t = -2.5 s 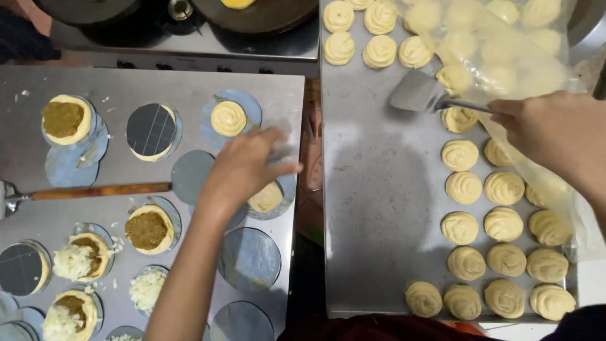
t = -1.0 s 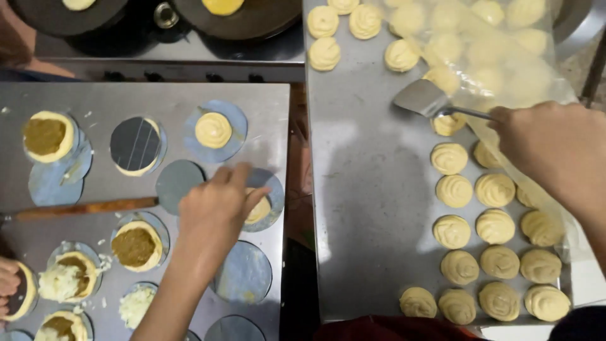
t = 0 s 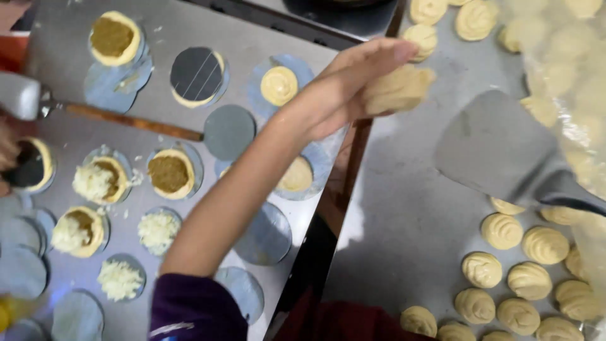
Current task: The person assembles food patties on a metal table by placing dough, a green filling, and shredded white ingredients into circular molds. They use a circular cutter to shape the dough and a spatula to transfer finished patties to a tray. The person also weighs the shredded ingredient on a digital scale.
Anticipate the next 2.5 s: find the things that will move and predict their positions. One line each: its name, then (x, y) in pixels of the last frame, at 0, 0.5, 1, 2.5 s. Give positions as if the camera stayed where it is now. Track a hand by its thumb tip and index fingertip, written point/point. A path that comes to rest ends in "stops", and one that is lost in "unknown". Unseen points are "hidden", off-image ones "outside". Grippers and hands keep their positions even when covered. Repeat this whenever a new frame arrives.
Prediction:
all-metal spatula: hidden hidden outside (424, 273)
swirled dough ball: (398, 90) (275, 245) (254, 246) (254, 246)
swirled dough ball: (419, 322) (419, 322) (419, 322) (243, 315)
left hand: (406, 54)/(417, 54) (280, 260)/(277, 231) (335, 325)/(334, 302) (252, 326)/(250, 300)

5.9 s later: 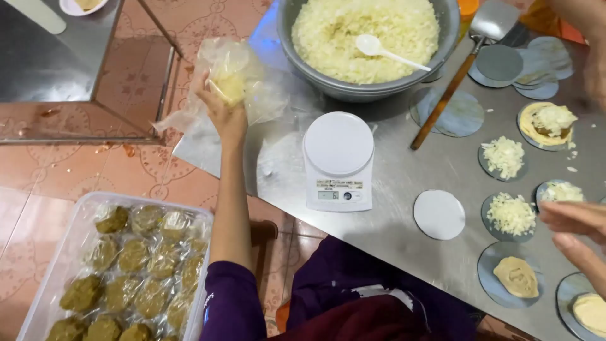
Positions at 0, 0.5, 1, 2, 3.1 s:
clear plastic sheet: (229, 85) (255, 69) (187, 51) outside outside
left hand: (238, 95)/(210, 74) (286, 88)/(269, 62) (212, 53)/(188, 49) outside outside

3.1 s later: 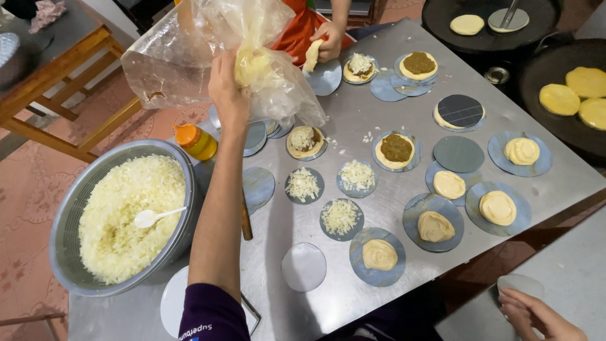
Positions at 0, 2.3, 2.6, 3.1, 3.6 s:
clear plastic sheet: (232, 62) (100, 108) hidden hidden hidden
left hand: (246, 73)/(241, 51) (446, 252)/(450, 252) (432, 279)/(435, 274) (393, 271)/(406, 265) (347, 313)/(358, 299)
right hand: (506, 312)/(498, 290) (508, 303)/(522, 279) (458, 292)/(455, 271) (386, 298)/(388, 295) (474, 321)/(464, 310)

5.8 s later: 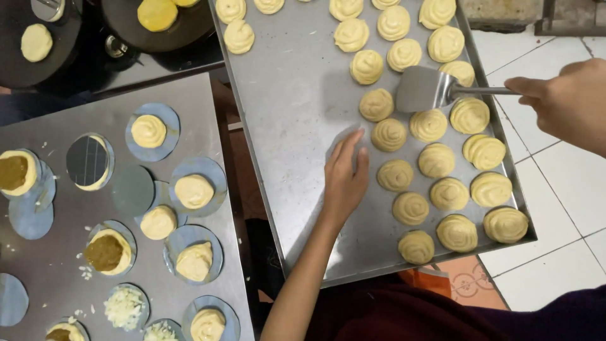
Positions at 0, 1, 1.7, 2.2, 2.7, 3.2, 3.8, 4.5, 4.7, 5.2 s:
all-metal spatula: (440, 91) hidden (430, 21) (313, 44) (191, 224) outside hidden hidden hidden hidden
swirled dough ball: (376, 104) (328, 97) (350, 67) (290, 189) (219, 331) outside outside outside outside outside
swirled dough ball: (366, 66) (366, 66) (366, 66) (256, 132) (242, 313) outside outside outside outside outside
left hand: (361, 152)/(361, 133) (313, 96)/(322, 86) (360, 70)/(348, 55) (255, 140)/(253, 122) (231, 321)/(219, 302) outside outside outside outside outside

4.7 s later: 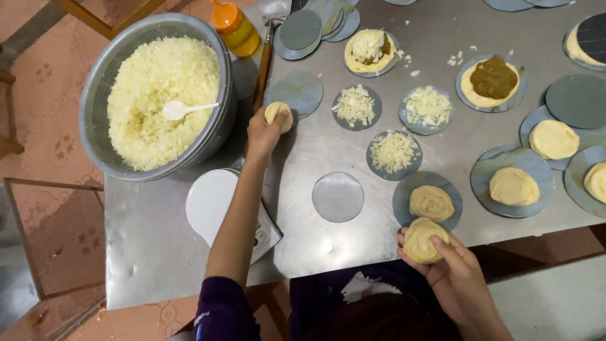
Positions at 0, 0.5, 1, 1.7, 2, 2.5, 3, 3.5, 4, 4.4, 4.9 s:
swirled dough ball: (278, 116) (282, 86) (296, 136) (305, 144) (305, 144) (305, 144) (302, 152) (299, 151) stops
swirled dough ball: (424, 241) (442, 271) (439, 277) (414, 260) (329, 210) (291, 193) (305, 201) stops
clear plastic disc: (338, 197) (338, 197) (338, 197) (338, 197) (338, 197) (338, 197) (338, 197) (353, 197) (367, 184) (304, 101) (297, 81)
blue marbled round liner: (260, 114) (260, 114) (260, 114) (293, 177) (299, 191) (310, 205) stops
left hand: (285, 113)/(281, 112) (289, 86)/(285, 80) (301, 132)/(292, 131) (292, 188)/(275, 151) (295, 214)/(277, 176) (291, 151)/(284, 138) (308, 154)/(297, 140) (311, 131)/(312, 133) (299, 98)/(302, 100) (265, 92)/(269, 84) (283, 129)/(290, 113)
right hand: (432, 239)/(416, 227) (450, 266)/(433, 256) (446, 275)/(431, 256) (417, 267)/(406, 241) (331, 228)/(330, 193) (292, 216)/(281, 194) (325, 210)/(323, 192) (332, 216)/(346, 197) (372, 192)/(372, 194) (325, 86)/(325, 83) (506, 157)/(503, 142)

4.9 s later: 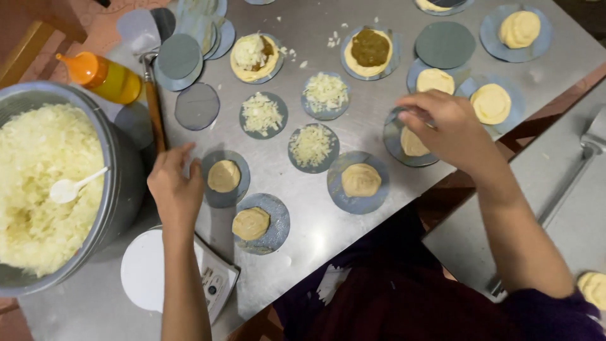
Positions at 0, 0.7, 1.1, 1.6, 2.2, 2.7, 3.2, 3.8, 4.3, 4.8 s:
dark grey-green disc: (445, 45) (428, 49) (476, 88) (406, 158) (403, 148) (400, 148) (424, 142) (416, 145) (409, 145) (409, 139)
left hand: (194, 161)/(194, 144) (419, 123)/(406, 96) (411, 127)/(412, 115) (484, 149)/(480, 127) (465, 133)/(471, 99) (466, 139)/(478, 110) (450, 150)/(446, 124) (442, 166)/(430, 147) (419, 175)/(414, 165) (420, 163)/(405, 164)
right hand: (401, 115)/(394, 103) (447, 78)/(445, 45) (524, 62)/(511, 74) (476, 161)/(474, 162) (440, 165)/(438, 183) (440, 165)/(440, 182) (442, 166)/(440, 182) (442, 166)/(442, 183) (447, 163)/(450, 163) (424, 167)/(436, 165)

